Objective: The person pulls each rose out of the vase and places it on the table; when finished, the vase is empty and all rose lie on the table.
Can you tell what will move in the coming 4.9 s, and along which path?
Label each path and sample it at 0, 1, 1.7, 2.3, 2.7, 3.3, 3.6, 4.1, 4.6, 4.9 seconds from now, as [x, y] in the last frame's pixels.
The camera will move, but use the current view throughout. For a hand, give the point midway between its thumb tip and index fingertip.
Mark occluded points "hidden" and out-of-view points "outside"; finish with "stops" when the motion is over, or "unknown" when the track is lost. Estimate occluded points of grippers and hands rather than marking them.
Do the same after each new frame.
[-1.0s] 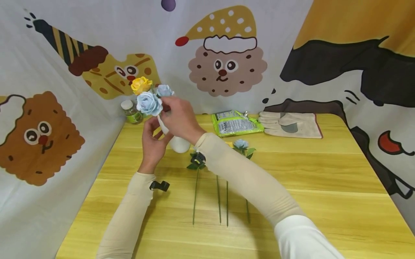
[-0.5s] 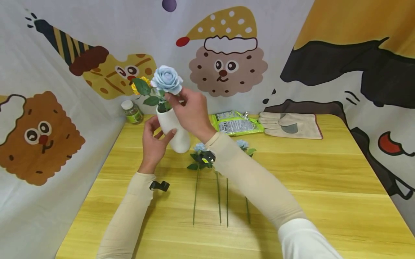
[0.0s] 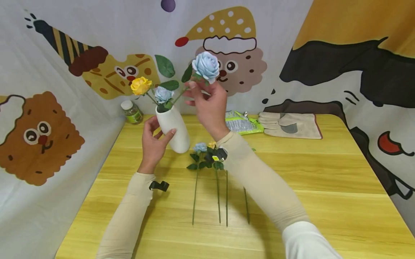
light blue rose: [205, 68] [277, 78] [268, 97] [259, 125] [259, 139] [254, 146] stops
right hand: [192, 80] [252, 89] [261, 116] [262, 141] [262, 155] [257, 161] [258, 159] [255, 148] [234, 137] [215, 129]

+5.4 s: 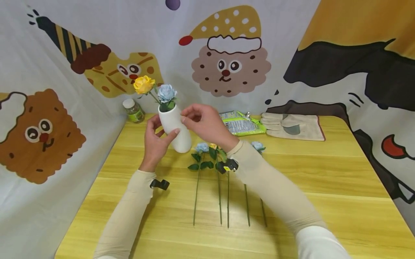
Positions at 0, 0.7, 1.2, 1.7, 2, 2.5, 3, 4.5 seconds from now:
yellow rose: [144, 85] [144, 85] [141, 97] [153, 79] [169, 71] [196, 65] [237, 57] [276, 103]
right hand: [182, 118] [153, 96] [151, 105] [157, 91] [170, 86] [187, 81] [221, 70] [271, 116]

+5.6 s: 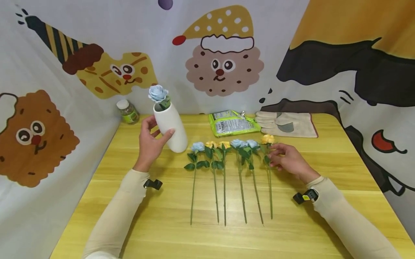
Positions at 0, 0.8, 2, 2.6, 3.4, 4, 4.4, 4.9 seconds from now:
light blue rose: [158, 94] [158, 94] [158, 94] [158, 94] [156, 93] [150, 97] [150, 97] [162, 77]
right hand: [270, 153] [272, 155] [234, 124] [202, 115] [164, 103] [159, 103] [156, 103] [163, 83]

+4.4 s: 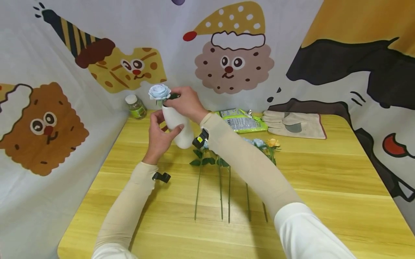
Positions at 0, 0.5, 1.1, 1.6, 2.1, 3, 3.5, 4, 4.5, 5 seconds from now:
light blue rose: [160, 92] [172, 72] [164, 84] [172, 70] [200, 54] [282, 42] [292, 65] [294, 104] [294, 129] [287, 142]
right hand: [165, 99] [173, 79] [172, 91] [170, 86] [191, 66] [264, 53] [281, 80] [290, 118] [293, 141] [290, 154]

